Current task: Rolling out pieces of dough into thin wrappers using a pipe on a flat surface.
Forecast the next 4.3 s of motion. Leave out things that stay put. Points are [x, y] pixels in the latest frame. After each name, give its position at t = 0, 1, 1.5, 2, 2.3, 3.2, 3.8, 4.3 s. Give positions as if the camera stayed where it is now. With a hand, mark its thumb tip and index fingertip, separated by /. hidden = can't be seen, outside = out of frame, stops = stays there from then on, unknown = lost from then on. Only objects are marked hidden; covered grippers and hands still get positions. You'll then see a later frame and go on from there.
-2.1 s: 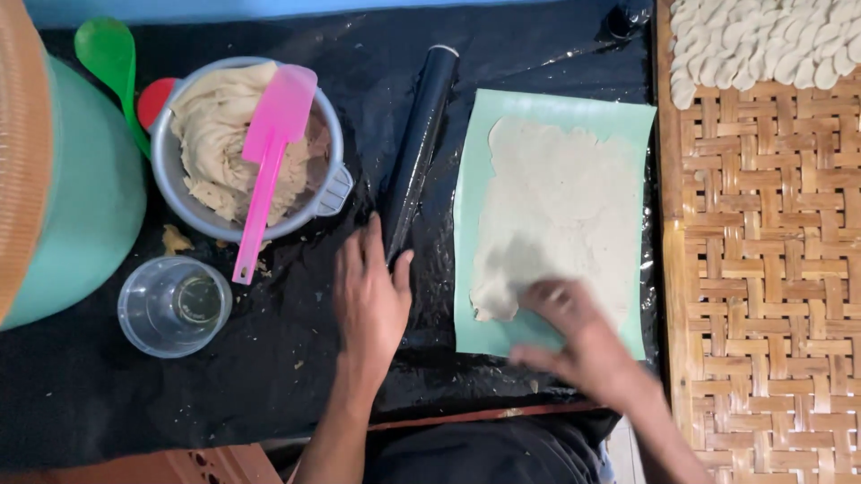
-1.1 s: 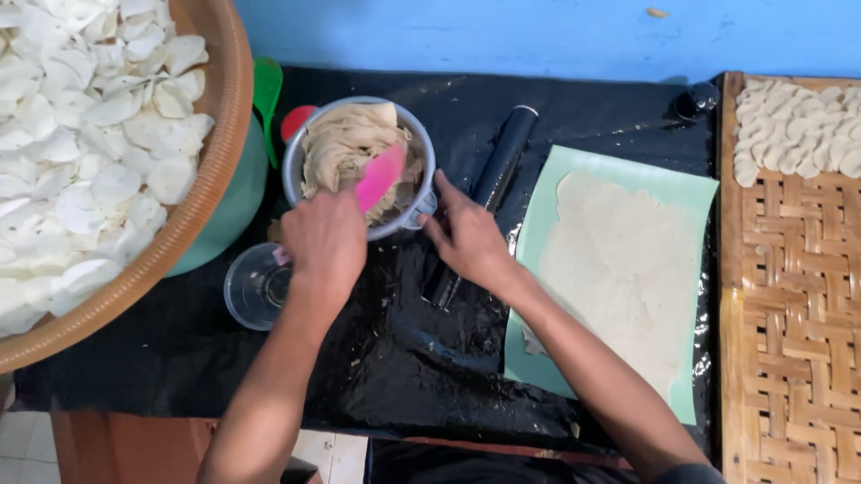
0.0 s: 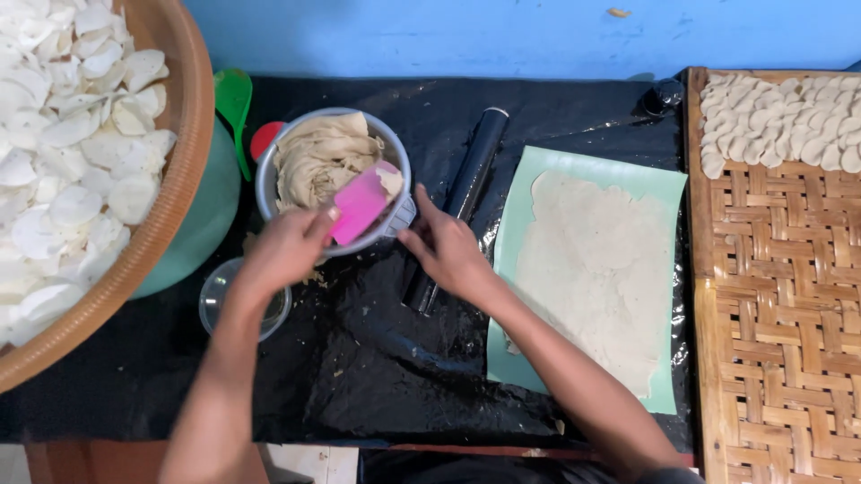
pink plastic spatula: [320, 233] [440, 310] [440, 323] [363, 246] [295, 230] [288, 220] stops
black rolling pipe: [459, 208] [459, 208] [459, 208] [459, 208] [459, 208] [472, 188] [506, 286] [510, 251]
small lump of dough: [390, 180] [510, 293] [514, 301] [501, 297] stops
left hand: [333, 211]/[323, 240] [454, 319]/[460, 284] [435, 348]/[471, 298] [362, 272]/[366, 264] [302, 251]/[303, 219] [447, 260]/[420, 217] [446, 304]/[466, 264] [491, 243]/[470, 193]
right hand: [401, 236]/[422, 182] [555, 377]/[556, 365] [553, 381]/[555, 371] [555, 384]/[559, 372] [554, 390]/[560, 378] [564, 373]/[568, 366] [538, 294]/[546, 255] [554, 204]/[576, 170]

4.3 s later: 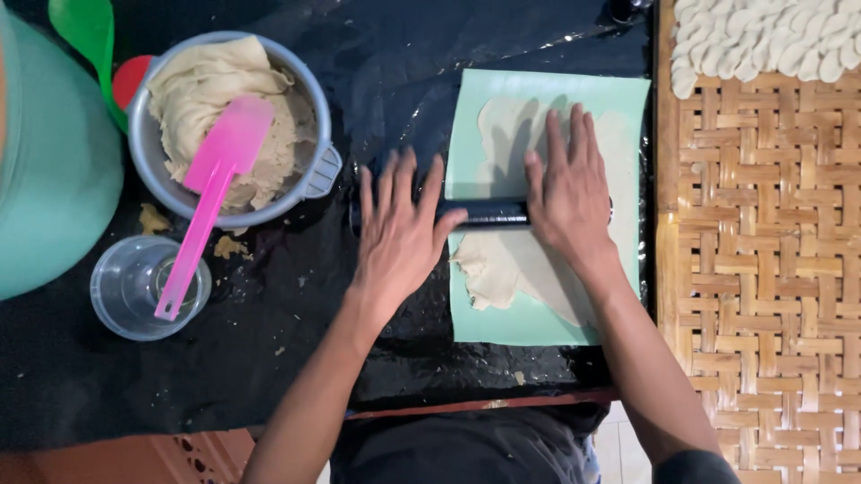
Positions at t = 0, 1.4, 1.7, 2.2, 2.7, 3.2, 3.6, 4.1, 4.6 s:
black rolling pipe: [482, 214] [499, 280] [505, 276] [510, 237] [504, 268] [518, 261] [524, 223] [519, 216] [524, 246]
left hand: [461, 209]/[431, 152] [455, 303]/[450, 266] [470, 299]/[451, 247] [483, 200]/[446, 142] [454, 291]/[446, 244] [475, 280]/[451, 228] [484, 183]/[446, 130] [471, 221]/[452, 186] [469, 279]/[456, 234]
right hand: [529, 156]/[553, 112] [540, 296]/[545, 258] [528, 281]/[542, 235] [528, 179]/[556, 129] [528, 260]/[539, 227] [516, 262]/[530, 216] [515, 167]/[542, 117] [535, 123]/[556, 92] [533, 246]/[544, 217]

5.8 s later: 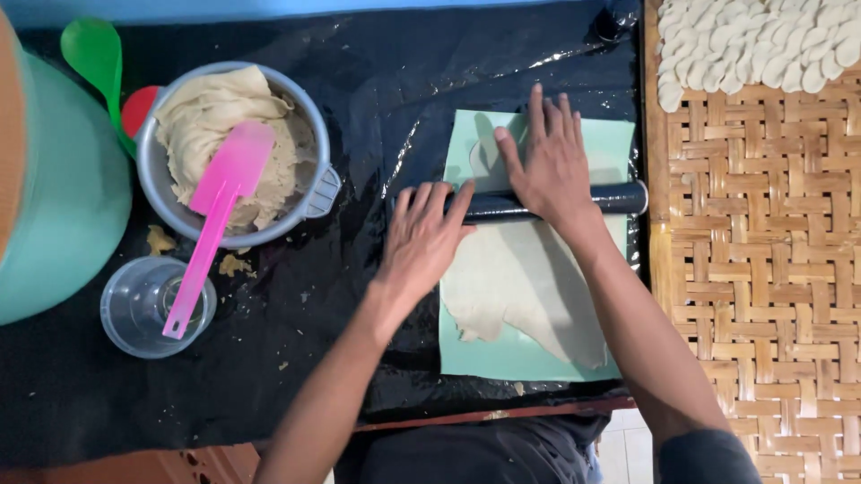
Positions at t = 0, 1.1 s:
black rolling pipe: [519, 204] [524, 185]
left hand: [472, 230]/[469, 183] [488, 144]/[449, 97]
right hand: [499, 131]/[542, 87] [537, 113]/[572, 63]

